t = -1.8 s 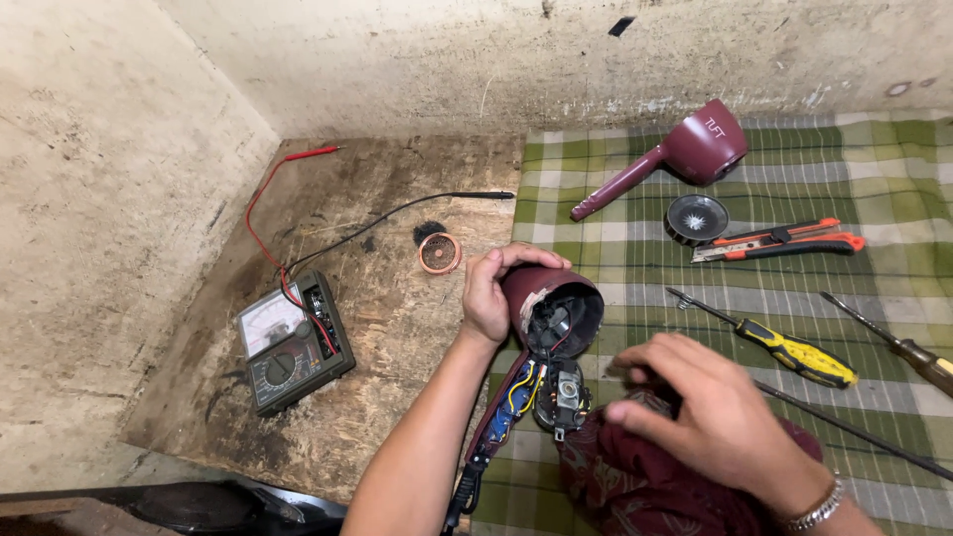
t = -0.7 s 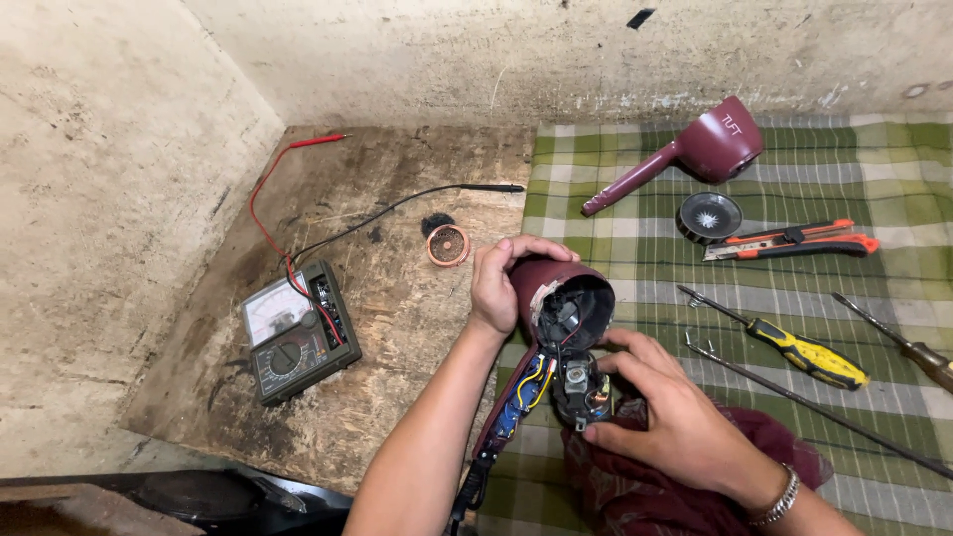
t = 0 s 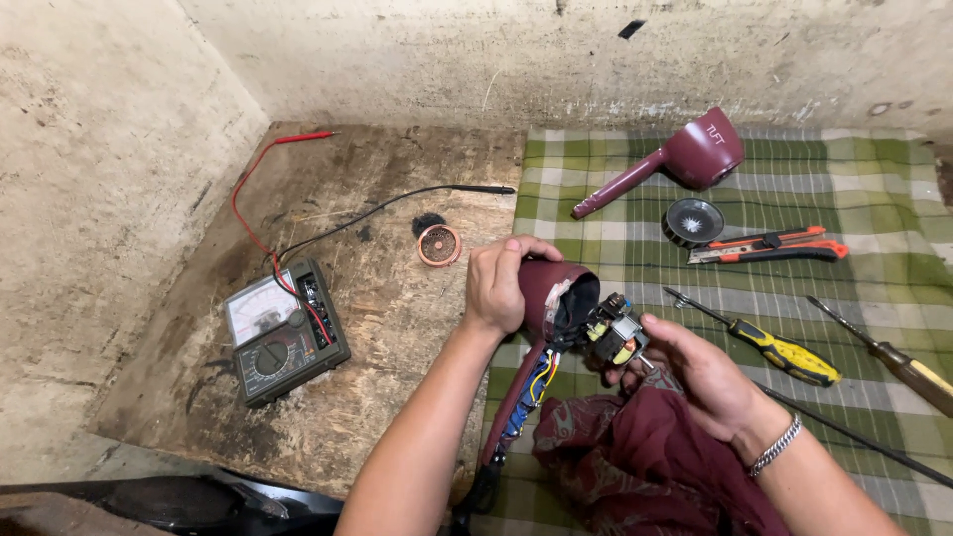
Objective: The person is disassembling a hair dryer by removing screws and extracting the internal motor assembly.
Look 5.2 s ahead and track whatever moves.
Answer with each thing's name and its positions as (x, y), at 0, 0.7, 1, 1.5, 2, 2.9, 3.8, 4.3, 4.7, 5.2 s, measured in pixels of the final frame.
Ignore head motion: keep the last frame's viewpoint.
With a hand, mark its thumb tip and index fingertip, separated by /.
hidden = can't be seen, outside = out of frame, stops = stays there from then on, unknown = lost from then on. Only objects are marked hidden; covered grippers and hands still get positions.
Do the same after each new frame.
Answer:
maroon hair dryer body with wired handle: (548, 299) (533, 288) (521, 283) (515, 284) (512, 286) (501, 289) stops
hair dryer motor assembly: (616, 333) (600, 348) (596, 334) (597, 317) (597, 321) (590, 321) (591, 315) stops
screwdriver with cream and brown handle: (890, 356) (890, 356) (890, 356) (890, 356) (890, 356) (658, 363) (616, 356) (608, 351) stops
left hand: (512, 245)/(557, 257) (573, 299)/(587, 269) (594, 366)/(594, 308) (609, 340)/(576, 303) (591, 352)/(583, 290) (585, 351)/(574, 298) (598, 344)/(570, 291) stops
right hand: (645, 322)/(614, 349) (618, 336)/(599, 334) (626, 325)/(603, 331) (745, 346)/(762, 322) (885, 326)/(906, 303) (667, 380)/(647, 334) (621, 394)/(618, 339) (621, 397)/(612, 337) (614, 395)/(612, 336) (615, 389)/(614, 336)

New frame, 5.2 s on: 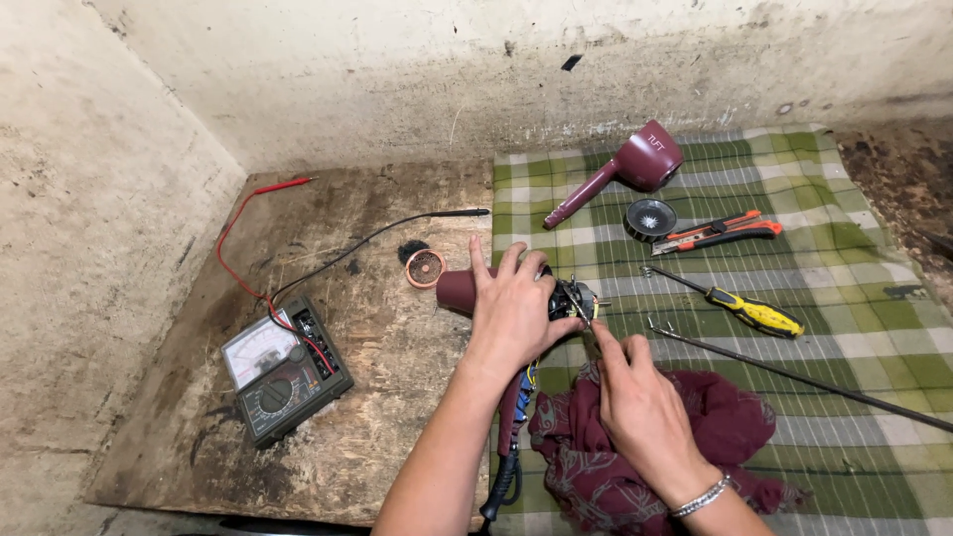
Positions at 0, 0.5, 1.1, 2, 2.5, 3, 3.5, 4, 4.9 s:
screwdriver with cream and brown handle: (593, 331) (613, 321) (680, 296) stops
left hand: (584, 326)/(549, 289) (586, 332)/(553, 289) (578, 337)/(569, 290) (578, 338)/(571, 291) (579, 337)/(571, 291) (576, 341)/(568, 285) (574, 340)/(571, 289) (575, 341)/(569, 288) (568, 356)/(552, 258)
right hand: (605, 371)/(597, 323) (620, 351)/(617, 306) (591, 305)/(582, 290) (597, 290)/(585, 286) (596, 278)/(589, 274) (611, 271)/(605, 251) (593, 277)/(593, 269) (591, 276)/(586, 271) (588, 318)/(593, 298)

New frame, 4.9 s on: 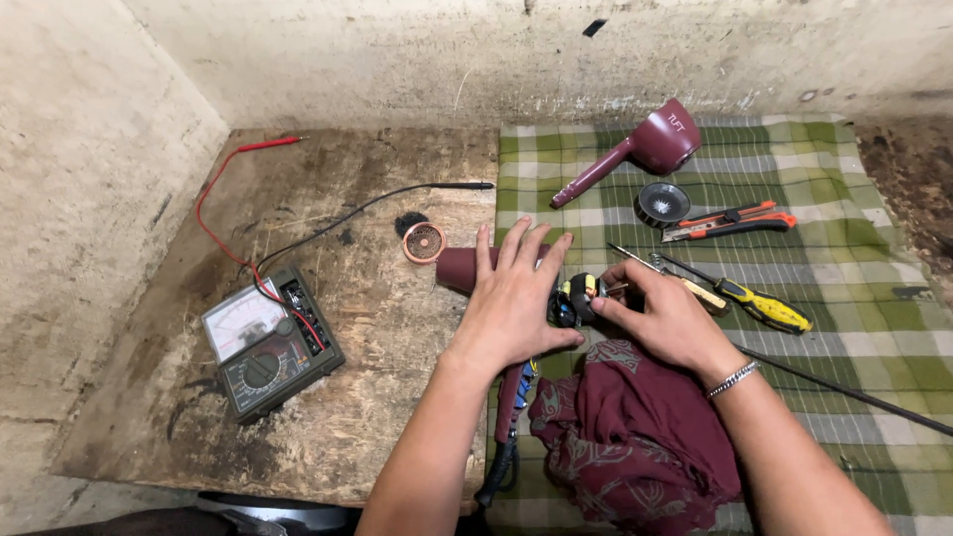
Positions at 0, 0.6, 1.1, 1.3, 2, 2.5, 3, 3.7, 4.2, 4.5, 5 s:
hair dryer motor assembly: (578, 299) (578, 291) (579, 289) (566, 276) (557, 269) (571, 296) (572, 294) (575, 289) (577, 301) (577, 301) (561, 285)
left hand: (575, 345)/(566, 240) (581, 335)/(565, 239) (587, 319)/(570, 274) (576, 309)/(561, 264) (559, 300)/(550, 259) (579, 317)/(561, 267) (543, 263)/(540, 241) (545, 271)/(539, 242) (581, 344)/(579, 261) (572, 329)/(571, 262) (574, 311)/(547, 259)
right hand: (598, 306)/(603, 285) (599, 274)/(608, 272) (629, 262)/(612, 264) (615, 296)/(595, 281) (607, 283)/(595, 266) (589, 311)/(584, 272) (599, 299)/(594, 274) (599, 294)/(594, 269) (595, 281)/(593, 249) (594, 277)/(603, 245) (606, 274)/(589, 267)

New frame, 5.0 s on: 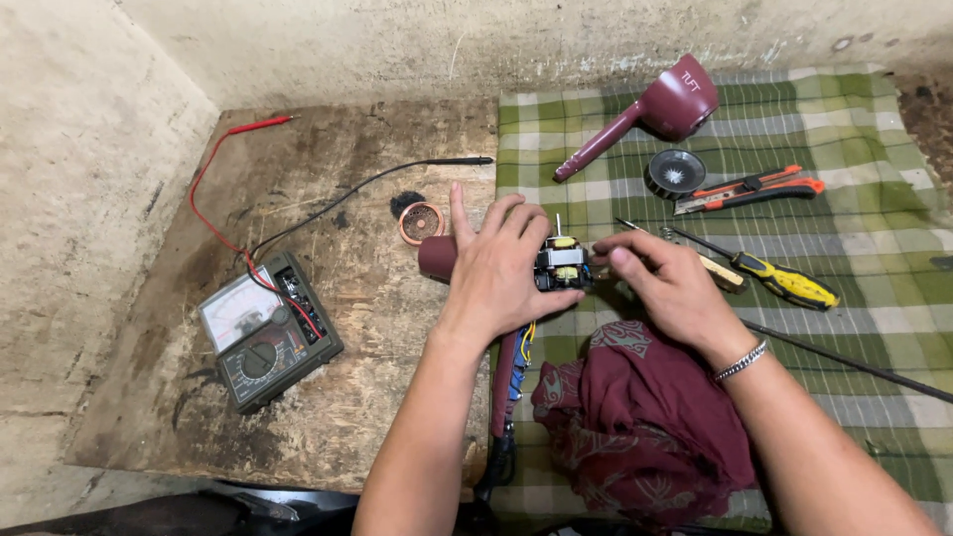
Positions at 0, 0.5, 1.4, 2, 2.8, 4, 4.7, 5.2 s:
hair dryer motor assembly: (563, 265) (561, 264) (561, 268) (565, 274) (582, 295) (581, 291) (588, 270) (591, 268)
left hand: (577, 292)/(548, 238) (574, 292)/(543, 238) (553, 304)/(550, 237) (550, 309)/(562, 243) (566, 328)/(560, 234) (555, 324)/(560, 237) (576, 305)/(578, 232) (576, 303)/(581, 232)
right hand: (612, 252)/(594, 245) (581, 291)/(575, 239) (585, 285)/(577, 248) (613, 268)/(586, 243) (608, 313)/(577, 261) (589, 318)/(580, 260) (595, 304)/(600, 229) (611, 285)/(607, 229)

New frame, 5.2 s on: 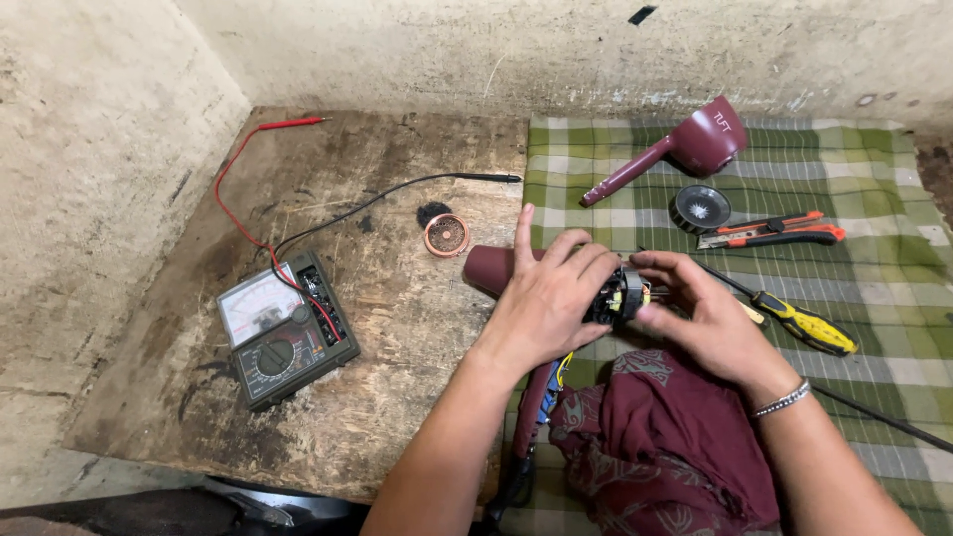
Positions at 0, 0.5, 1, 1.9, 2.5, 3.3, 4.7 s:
left hand: (602, 329)/(615, 259) (602, 334)/(613, 264) (607, 338)/(615, 265) (604, 334)/(620, 263) (603, 339)/(612, 259) (608, 322)/(602, 273) (589, 284)/(591, 285)
right hand: (637, 313)/(635, 257) (655, 298)/(658, 305) (661, 276)/(669, 324) (642, 323)/(648, 243) (637, 299)/(641, 264) (631, 323)/(615, 273) (625, 332)/(618, 277)

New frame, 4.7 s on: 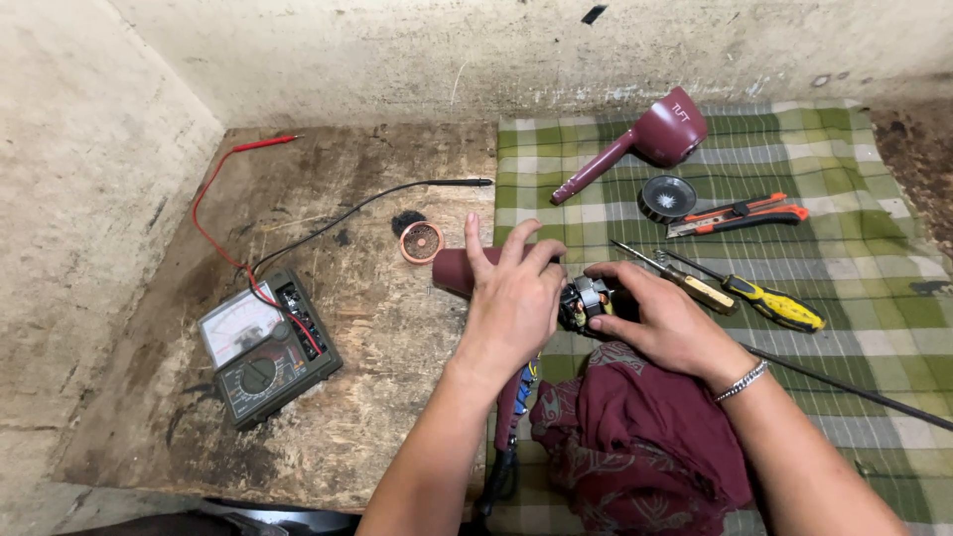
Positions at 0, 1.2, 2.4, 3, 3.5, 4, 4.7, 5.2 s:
left hand: (556, 280)/(558, 280) (555, 298)/(559, 291) (556, 296)/(566, 274) (564, 280)/(559, 272) (560, 274)/(557, 258) (563, 279)/(560, 260) (554, 280)/(556, 262) (563, 324)/(554, 284)
right hand: (595, 324)/(586, 271) (591, 326)/(579, 277) (594, 331)/(583, 277) (595, 335)/(583, 279) (599, 303)/(597, 291) (593, 276)/(589, 299) (598, 335)/(599, 290) (596, 338)/(600, 291)

